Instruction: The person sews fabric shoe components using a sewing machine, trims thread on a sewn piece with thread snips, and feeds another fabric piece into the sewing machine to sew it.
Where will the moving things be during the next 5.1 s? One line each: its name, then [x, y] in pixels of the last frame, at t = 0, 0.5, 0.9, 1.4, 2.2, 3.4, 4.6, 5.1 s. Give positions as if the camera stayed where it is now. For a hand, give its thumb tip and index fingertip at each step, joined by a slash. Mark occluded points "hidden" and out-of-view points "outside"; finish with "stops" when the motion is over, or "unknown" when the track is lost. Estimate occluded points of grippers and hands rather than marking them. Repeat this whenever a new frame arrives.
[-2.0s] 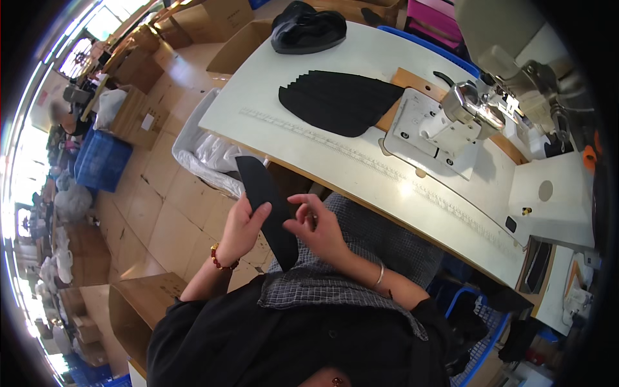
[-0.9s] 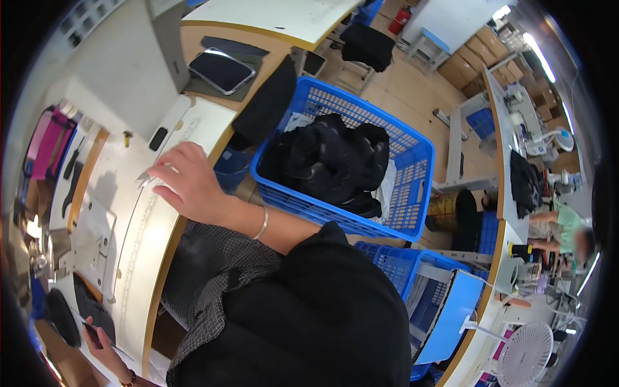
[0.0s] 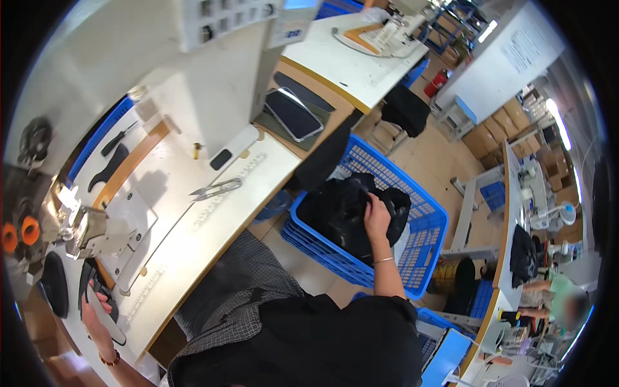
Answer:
black curved fabric strip: [102, 310] [80, 284] [61, 311] [69, 299] [69, 300] [75, 300] [86, 279] [83, 271]
black shoe upper: [348, 205] [119, 270] [66, 275] [75, 272] [77, 272] [82, 269] [66, 282] [77, 277]
left hand: [85, 302]/[88, 281] [87, 285]/[76, 264] [89, 296]/[72, 273] [100, 268]/[89, 260] [97, 270]/[89, 255] [100, 257]/[92, 252] [98, 306]/[87, 272] [105, 292]/[80, 264]
right hand: [368, 203]/[370, 194] [169, 217]/[139, 209] [113, 256]/[99, 258] [123, 257]/[108, 255] [135, 261]/[112, 260] [128, 237]/[111, 239] [112, 237]/[90, 234] [129, 261]/[115, 249]

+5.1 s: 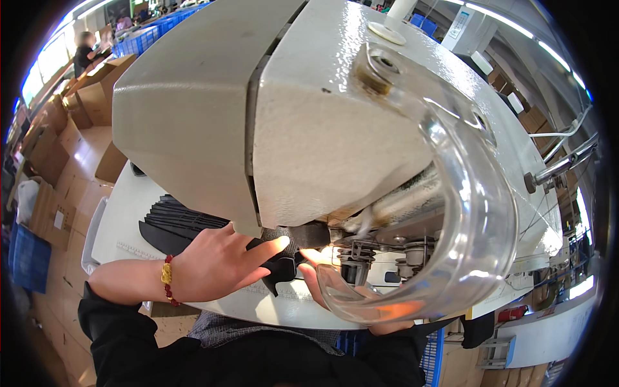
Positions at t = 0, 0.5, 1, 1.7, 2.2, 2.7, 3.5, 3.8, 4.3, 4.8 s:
black curved fabric strip: [266, 246] [275, 243] [282, 244] [259, 275] [253, 283] [259, 285] [263, 285] [265, 275] [263, 268] [263, 266]
black shoe upper: [281, 266] [291, 268] [295, 269] [300, 264] [291, 275] [295, 270] [297, 268] [299, 262] [300, 258] [302, 256]
left hand: [261, 281]/[282, 249] [281, 270]/[286, 247] [285, 261]/[289, 245] [243, 244]/[279, 235] [257, 269]/[274, 262] [260, 269]/[276, 265] [263, 269]/[275, 263] [265, 261]/[279, 251] [274, 246]/[279, 233] [274, 246]/[287, 238]
right hand: [298, 279]/[294, 254] [290, 273]/[286, 265] [298, 269]/[296, 259] [287, 265]/[293, 278] [289, 274]/[282, 256] [290, 266]/[292, 263] [295, 273]/[299, 283] [292, 272]/[298, 273] [299, 267]/[294, 272] [343, 262]/[326, 259]

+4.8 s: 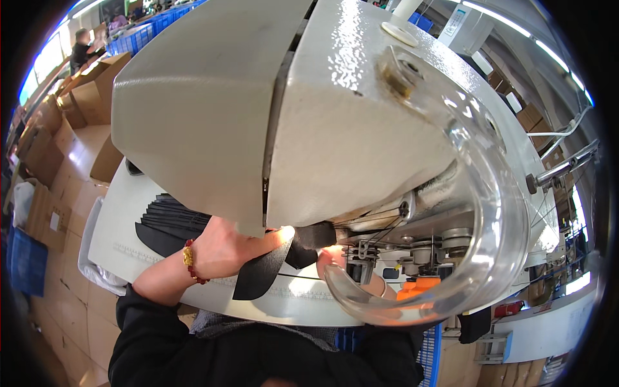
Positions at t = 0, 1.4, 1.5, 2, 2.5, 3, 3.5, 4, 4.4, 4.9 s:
black curved fabric strip: [262, 265] [261, 252] [262, 251] [267, 252] [268, 249] [265, 238] [270, 251] [270, 247] [274, 240] [279, 239]
black shoe upper: [301, 253] [293, 252] [293, 252] [296, 252] [295, 249] [288, 247] [291, 249] [294, 249] [295, 245] [302, 247]
left hand: [273, 244]/[286, 236] [262, 251]/[269, 236] [264, 248]/[269, 237] [266, 246]/[271, 238] [264, 239]/[271, 231] [250, 235]/[266, 227] [258, 247]/[268, 239] [261, 237]/[267, 227] [260, 234]/[266, 220] [269, 266]/[269, 237]
right hand: [342, 259]/[325, 256] [306, 260]/[304, 243] [307, 258]/[306, 243] [315, 253]/[308, 231] [318, 249]/[310, 227] [309, 256]/[309, 239] [316, 255]/[309, 235] [314, 259]/[309, 235] [310, 258]/[308, 237] [307, 267]/[322, 266]

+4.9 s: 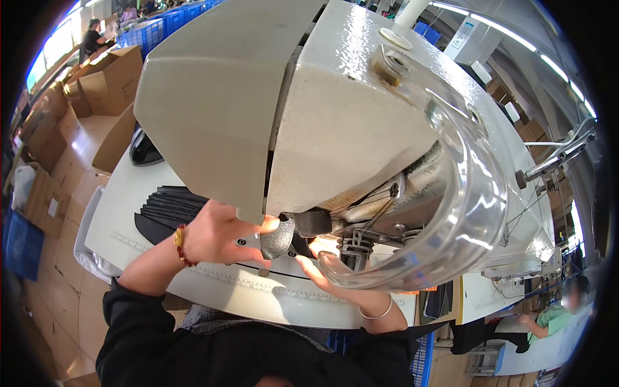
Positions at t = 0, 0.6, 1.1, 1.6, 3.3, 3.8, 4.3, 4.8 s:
black shoe upper: [299, 245] [284, 263] [284, 258] [290, 255] [285, 234] [287, 233] [232, 184] [181, 136]
left hand: [265, 261]/[268, 233] [270, 257]/[264, 242] [270, 242]/[264, 228] [273, 233]/[269, 226] [275, 227]/[279, 208] [275, 224]/[266, 221] [262, 230]/[261, 216] [200, 163]/[205, 148]
right hand: [303, 267]/[318, 266] [303, 268]/[325, 267] [316, 260]/[332, 263] [321, 247]/[334, 251] [299, 263]/[294, 248] [306, 256]/[310, 243] [296, 260]/[296, 243] [285, 253]/[283, 243]

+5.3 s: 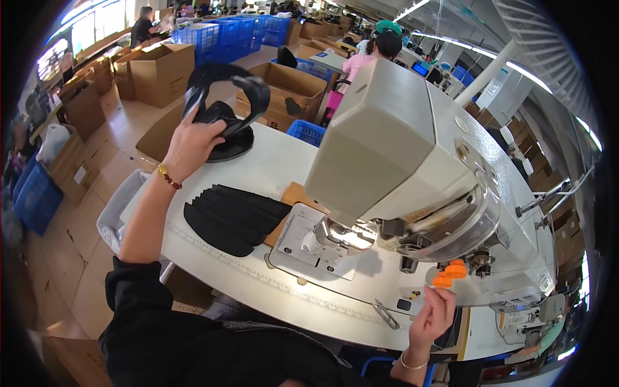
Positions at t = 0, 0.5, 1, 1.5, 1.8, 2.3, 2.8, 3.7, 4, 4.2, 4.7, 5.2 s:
metal thread snips: [386, 313] [386, 313] [386, 313] [386, 313] [386, 313] [386, 313] [386, 313] [387, 306] [321, 304] [246, 313] [213, 321] [211, 321]
black shoe upper: [226, 100] [219, 127] [211, 126] [228, 122] [224, 126] [315, 95] hidden hidden hidden hidden hidden hidden
stack of black shoe uppers: [228, 138] [228, 138] [228, 138] [211, 129] [198, 126] [298, 91] hidden hidden hidden hidden hidden hidden
black curved fabric strip: hidden hidden hidden hidden hidden hidden hidden [201, 212] [199, 252] [188, 269] [169, 281] [155, 279]
left hand: [219, 140]/[219, 131] [224, 157]/[220, 148] [206, 158]/[209, 130] [217, 162]/[220, 130] [211, 163]/[213, 146] [300, 122]/[304, 109] [287, 183]/[288, 169] [199, 213]/[192, 209] [199, 244]/[200, 230] [190, 266]/[186, 247] [170, 277]/[158, 258] [174, 285]/[172, 277]
right hand: [431, 301]/[427, 290] [438, 343]/[438, 337] [404, 376]/[412, 374] outside [410, 381]/[419, 375] [397, 376]/[406, 372] outside [392, 316]/[395, 308] [329, 310]/[327, 294] [249, 321]/[241, 311] [211, 315]/[201, 303] [209, 318]/[200, 300]

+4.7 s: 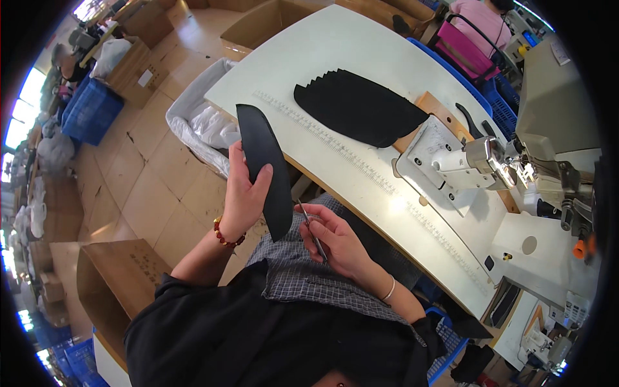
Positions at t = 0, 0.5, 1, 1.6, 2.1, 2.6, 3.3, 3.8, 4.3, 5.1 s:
metal thread snips: [311, 228] [309, 228] [297, 226] [306, 221] [309, 224] [300, 226] [298, 226] [302, 223] [300, 227] [285, 223]
black curved fabric strip: [266, 171] [248, 167] [215, 179] [217, 180] [245, 171] [250, 171] [254, 174] [266, 185] [266, 189] [261, 187]
left hand: [269, 166]/[256, 141] [273, 177]/[271, 167] [251, 178]/[260, 183] [253, 179]/[261, 183] [261, 181]/[264, 190] [263, 184]/[263, 180] [266, 187]/[262, 170] [269, 196]/[274, 186] [268, 201]/[274, 190] [266, 199]/[269, 189]
right hand: [313, 221]/[299, 204] [310, 225]/[299, 200] [300, 233]/[292, 201] [300, 229]/[297, 197] [305, 222]/[302, 197] [298, 226]/[295, 199] [293, 230]/[291, 201] [301, 219]/[299, 194] [298, 223]/[295, 197] [290, 229]/[286, 201]

